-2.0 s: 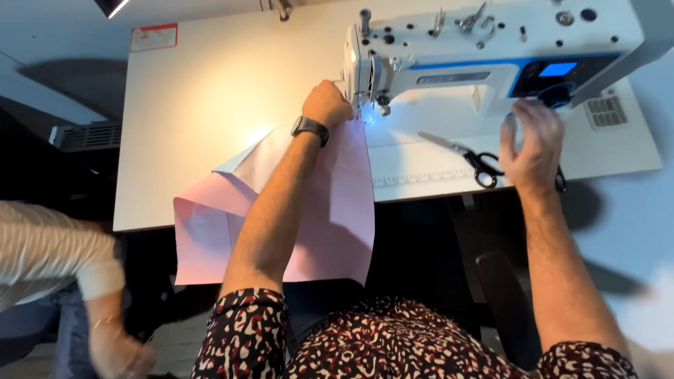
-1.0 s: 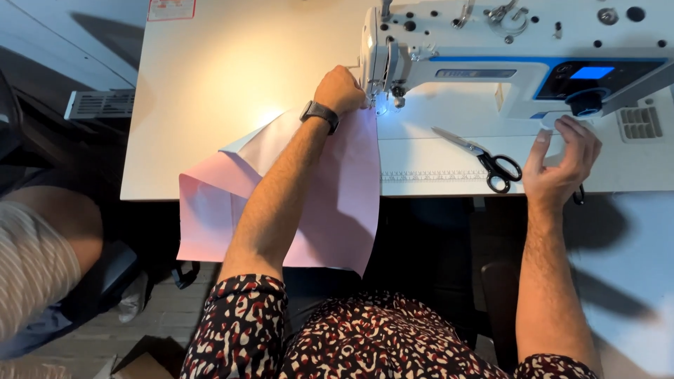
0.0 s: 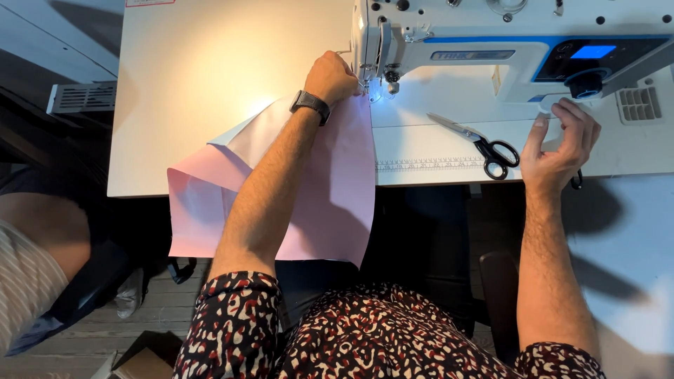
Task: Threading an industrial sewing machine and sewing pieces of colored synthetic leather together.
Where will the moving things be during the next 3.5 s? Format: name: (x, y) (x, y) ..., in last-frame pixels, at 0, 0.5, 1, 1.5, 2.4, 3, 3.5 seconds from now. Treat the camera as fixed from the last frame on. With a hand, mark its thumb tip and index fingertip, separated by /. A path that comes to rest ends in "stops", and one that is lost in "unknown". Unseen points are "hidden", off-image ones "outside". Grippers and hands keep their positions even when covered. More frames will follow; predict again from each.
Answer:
right hand: (545, 121)/(551, 114) (547, 121)/(553, 113) (549, 123)/(551, 117) (542, 132)/(537, 128) (544, 129)/(551, 116) (376, 192)/(381, 199) (367, 193)/(370, 192)

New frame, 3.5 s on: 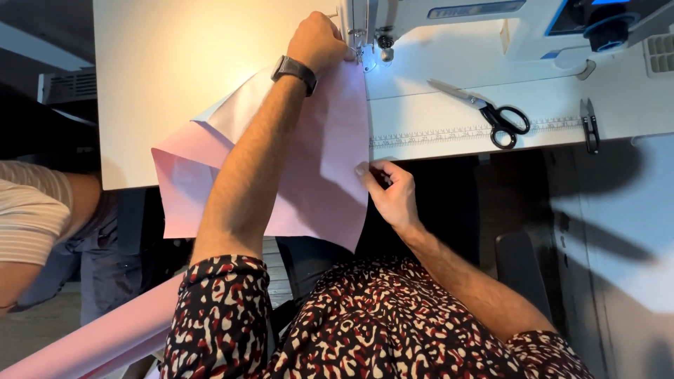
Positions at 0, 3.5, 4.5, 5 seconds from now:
pink and light blue synthetic leather pieces: (284, 158) (239, 154) (283, 150) (279, 150)
right hand: (359, 171)/(363, 169) (363, 172)/(357, 178) (372, 175)/(365, 169) (366, 194)/(356, 174)

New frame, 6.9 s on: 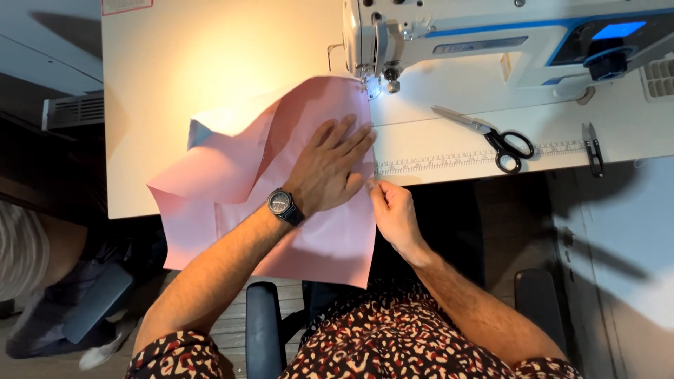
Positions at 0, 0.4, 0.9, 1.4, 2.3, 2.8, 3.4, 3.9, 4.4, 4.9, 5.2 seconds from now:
left hand: (355, 174)/(369, 131) (359, 178)/(368, 130) (364, 182)/(368, 131) (364, 173)/(366, 133) (363, 144)/(359, 119) (367, 149)/(361, 117) (366, 148)/(352, 106) (364, 140)/(353, 106) (362, 136)/(352, 105) (364, 132)/(352, 94) (363, 127)/(352, 89)
right hand: (369, 183)/(373, 205) (370, 198)/(365, 208) (374, 204)/(371, 205) (392, 210)/(376, 185) (384, 200)/(370, 198) (385, 201)/(371, 201) (382, 203)/(368, 200) (382, 200)/(369, 198) (382, 198)/(370, 196) (382, 196)/(369, 191) (392, 209)/(365, 186)

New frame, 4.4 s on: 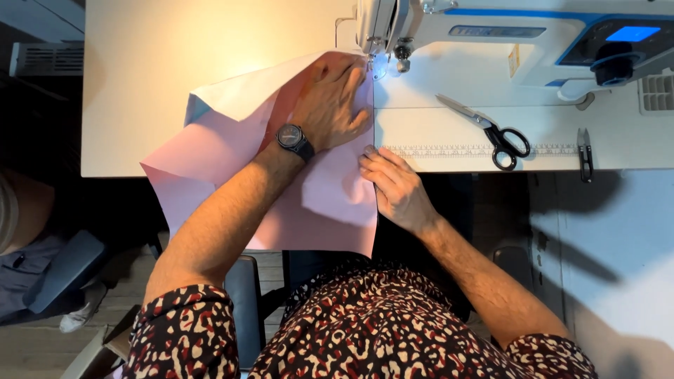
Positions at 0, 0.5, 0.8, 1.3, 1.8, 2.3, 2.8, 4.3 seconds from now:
pink and light blue synthetic leather pieces: (273, 155) (269, 151) (269, 148) (270, 142) (273, 154) (271, 153) (243, 153) (243, 144)
left hand: (364, 112)/(357, 76) (365, 107)/(357, 65) (365, 103)/(358, 60) (361, 106)/(360, 63) (121, 179)/(116, 169) (156, 182)/(160, 167) (3, 98)/(28, 99) (174, 99)/(162, 95)
right hand: (378, 177)/(366, 174) (378, 176)/(365, 169) (387, 190)/(362, 163) (384, 180)/(362, 160) (380, 183)/(361, 167) (381, 180)/(362, 166) stops

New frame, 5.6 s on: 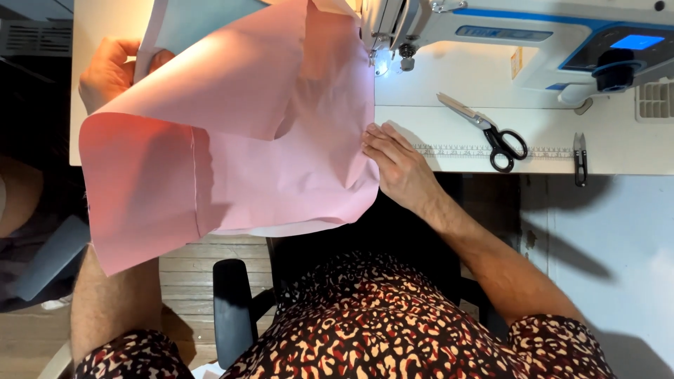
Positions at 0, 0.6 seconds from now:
pink and light blue synthetic leather pieces: (238, 124) (237, 109)
left hand: (168, 64)/(154, 62) (176, 33)/(157, 34)
right hand: (380, 161)/(364, 147) (379, 138)/(366, 129)

